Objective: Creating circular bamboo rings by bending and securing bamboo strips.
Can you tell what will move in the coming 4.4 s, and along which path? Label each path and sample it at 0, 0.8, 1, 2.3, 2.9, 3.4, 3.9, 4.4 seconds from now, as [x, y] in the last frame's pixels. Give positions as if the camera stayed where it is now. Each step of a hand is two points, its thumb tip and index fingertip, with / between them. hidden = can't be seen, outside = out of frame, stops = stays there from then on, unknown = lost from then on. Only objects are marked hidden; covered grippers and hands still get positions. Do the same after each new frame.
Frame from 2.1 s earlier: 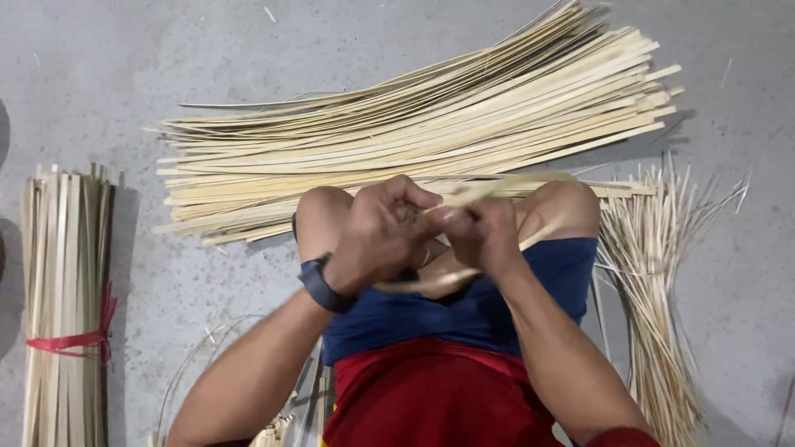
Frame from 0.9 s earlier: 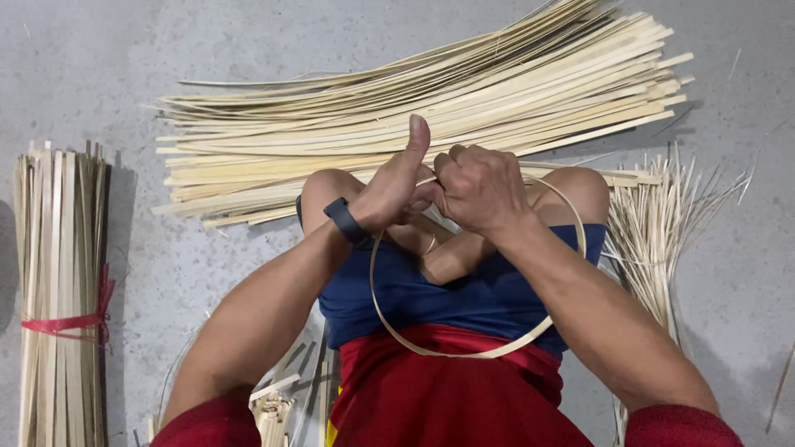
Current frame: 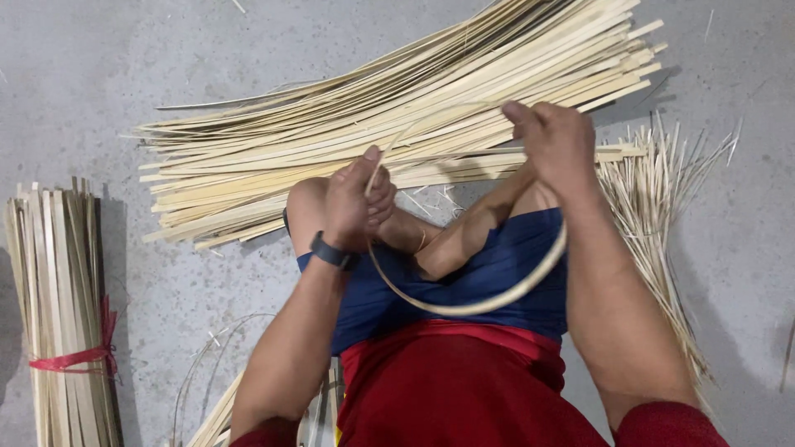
flat bamboo strip (ring): [470, 207] [398, 202] [403, 189] hidden hidden hidden hidden hidden
flat bamboo strip (ring): hidden hidden hidden [382, 248] [499, 266] [431, 247] [439, 254] [437, 255]
left hand: [368, 150]/[372, 184] [291, 168]/[305, 185] [303, 153]/[303, 167] [324, 274]/[324, 266] [162, 241]/[158, 241] [415, 185]/[432, 187] [457, 214]/[446, 237] [445, 222]/[435, 237]
right hand: [514, 101]/[527, 138] [469, 137]/[470, 146] [479, 90]/[476, 103] [711, 125]/[688, 109] outside [497, 209]/[456, 209] [502, 230]/[477, 219] [499, 231]/[474, 226]

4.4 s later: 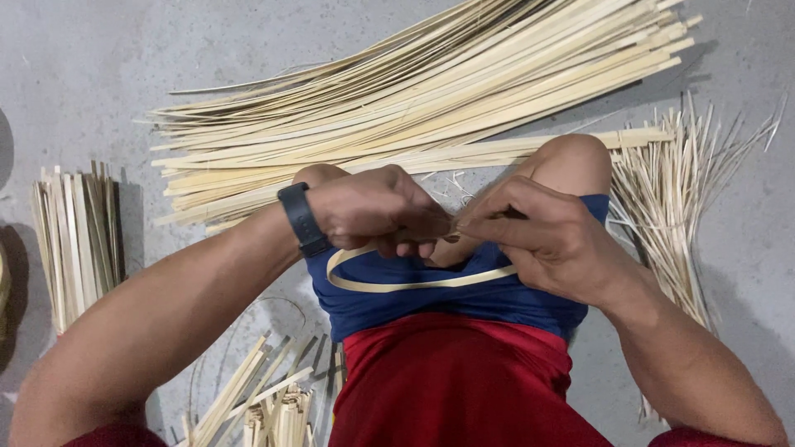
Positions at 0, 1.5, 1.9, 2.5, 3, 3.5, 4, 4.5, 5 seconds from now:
flat bamboo strip (ring): [429, 258] [450, 104] [426, 110] [445, 134] [431, 125] [494, 177] [416, 133] [473, 143] [416, 101]
thin bamboo binding strand: hidden [457, 170] [434, 179] [413, 123] [389, 60] [409, 194] [413, 195] [418, 197] [404, 220]
left hand: [439, 224]/[430, 238] [414, 170]/[426, 171] [398, 177]/[414, 178] [416, 185]/[426, 179] [405, 172]/[417, 178] [436, 223]/[450, 226] [422, 210]/[421, 182] [433, 228]/[430, 249] [388, 180]/[397, 180]
right hand: [493, 234]/[464, 230] [478, 182]/[480, 170] [455, 181]/[458, 178] [461, 155]/[464, 135] [420, 142]/[414, 148] [365, 133]/[377, 154] [393, 235]/[401, 234] [378, 149]/[378, 168] [440, 236]/[430, 229]

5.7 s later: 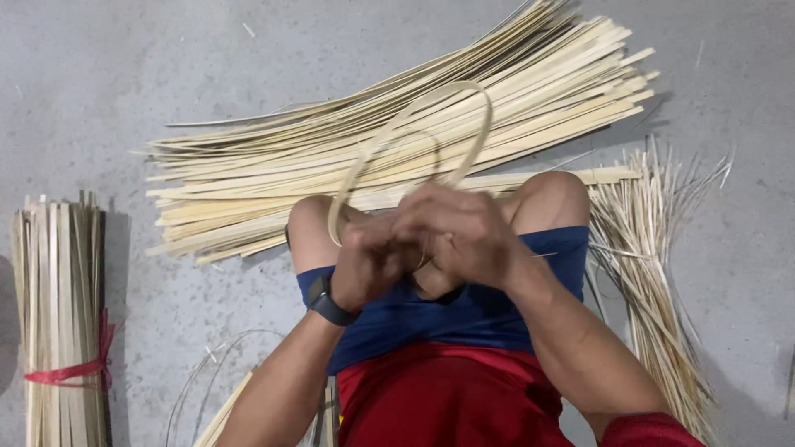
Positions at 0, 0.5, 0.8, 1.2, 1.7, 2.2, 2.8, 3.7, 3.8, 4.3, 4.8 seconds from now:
flat bamboo strip (ring): [412, 161] [388, 164] [402, 164] [394, 287] [356, 299] [443, 215] [452, 235] [338, 113] [374, 152] [492, 272] [489, 269]
thin bamboo binding strand: [497, 255] hidden hidden hidden [401, 205] [295, 148] [444, 319] [416, 222] [413, 212] [399, 166] [466, 149]
left hand: [407, 243]/[420, 227] [352, 221]/[340, 203] [332, 237]/[349, 237] [382, 221]/[391, 220] [403, 223]/[408, 216] [344, 163]/[340, 166] [414, 211]/[421, 192] [380, 211]/[386, 208] [386, 198]/[381, 197] [406, 160]/[433, 205] [384, 140]/[419, 214]
right hand: [399, 235]/[399, 231] [351, 217]/[322, 211] [368, 232]/[362, 233] [406, 239]/[395, 232] [416, 205]/[418, 203] [558, 154]/[544, 159] [437, 247]/[446, 278] [757, 239]/[735, 239] [707, 208]/[685, 203] [426, 216]/[467, 189] [421, 201]/[461, 185]

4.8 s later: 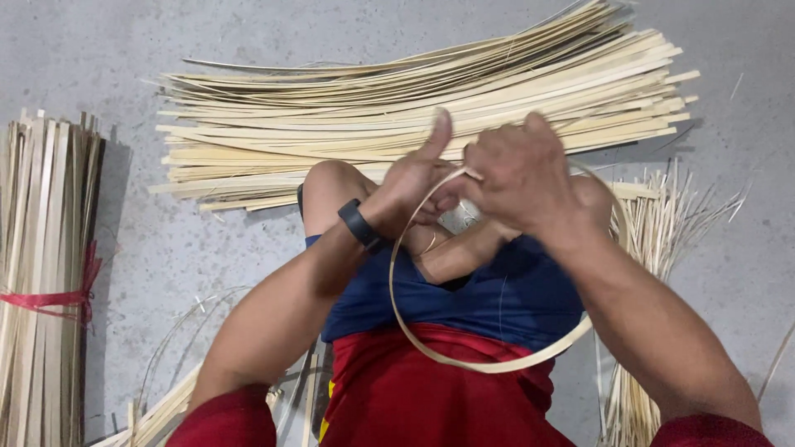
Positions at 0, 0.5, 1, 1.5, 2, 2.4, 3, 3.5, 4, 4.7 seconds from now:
flat bamboo strip (ring): [507, 264] [461, 187] [452, 192] hidden hidden hidden hidden hidden hidden hidden
flat bamboo strip (ring): hidden hidden hidden hidden hidden [402, 206] [503, 271] [466, 245] [471, 260] [465, 261]
thin bamboo binding strand: [498, 139] [561, 131] [580, 122] [584, 11] [580, 224] [564, 232] [534, 246] [502, 262] stops
left hand: [420, 116]/[443, 199] [354, 132]/[352, 163] [349, 121]/[349, 154] [385, 182]/[372, 166] [401, 162]/[400, 160] [393, 209]/[399, 204] [201, 232]/[199, 223] [453, 171]/[469, 171] [495, 223]/[475, 237] [481, 234]/[478, 241]
right hand: [444, 186]/[488, 175] [610, 119]/[559, 161] [575, 141]/[547, 171] [587, 37]/[572, 24] [574, 212]/[561, 214] [748, 208]/[713, 184] outside [524, 227]/[484, 220] [520, 238]/[509, 234] [520, 247]/[507, 236]

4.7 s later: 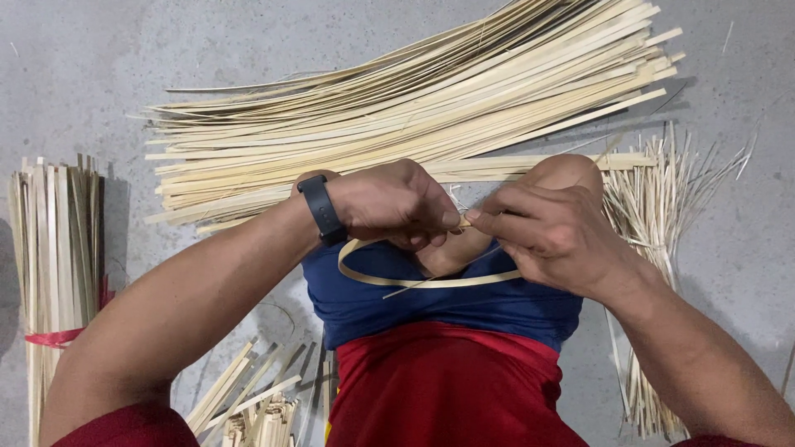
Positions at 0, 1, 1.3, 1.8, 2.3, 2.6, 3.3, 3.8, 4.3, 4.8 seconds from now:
flat bamboo strip (ring): [441, 255] [411, 119] [406, 119] [414, 139] [404, 151] [407, 130] [411, 159] [483, 154] [405, 135] [470, 136]
thin bamboo binding strand: [478, 257] [434, 193] [440, 199] [386, 176] [394, 182] [400, 188] hidden hidden hidden hidden
left hand: [453, 225]/[453, 232] [384, 189]/[398, 192] [380, 186]/[395, 187] [391, 193]/[401, 205] [410, 197]/[419, 201] [385, 181]/[396, 189] [403, 206]/[413, 196] [409, 202]/[423, 202] [397, 197]/[409, 184] [418, 209]/[430, 213]
right hand: [496, 234]/[479, 224] [444, 195]/[445, 188] [443, 203]/[441, 200] [376, 152]/[389, 161] [397, 167]/[407, 165] [442, 216]/[427, 221] [438, 222]/[429, 211] [483, 195]/[472, 189] [417, 188]/[411, 180] [424, 143]/[430, 154]

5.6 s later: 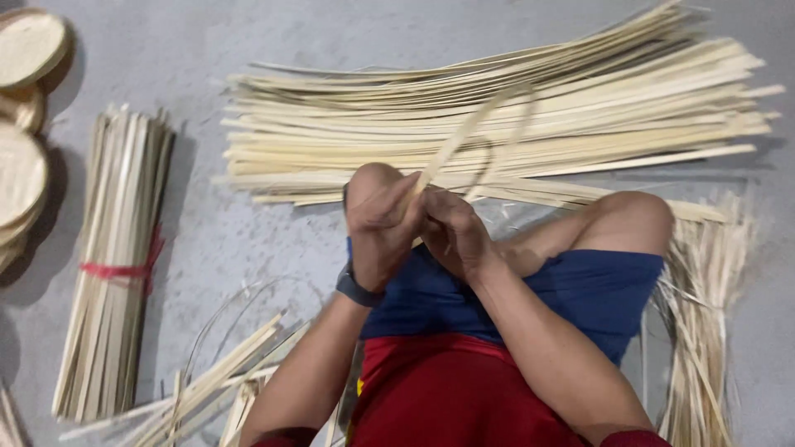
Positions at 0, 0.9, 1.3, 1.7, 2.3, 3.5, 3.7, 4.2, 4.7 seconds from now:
flat bamboo strip (ring): [472, 147] [357, 259] [379, 289] [463, 320] [489, 214] [410, 84] [440, 135] [523, 270] [529, 276]
thin bamboo binding strand: hidden hidden [455, 231] [477, 254] [510, 288] hidden hidden hidden [478, 178]
left hand: [422, 200]/[415, 172] [409, 216]/[413, 220] [433, 198]/[431, 213] [448, 187]/[433, 211] [479, 196]/[486, 175] [456, 219]/[462, 212] [446, 187]/[441, 178] [455, 144]/[476, 195] [458, 125]/[454, 200]
right hand: [429, 195]/[422, 207] [425, 215]/[423, 213] [448, 203]/[448, 200] [463, 215]/[461, 202] [504, 200]/[490, 228] unknown

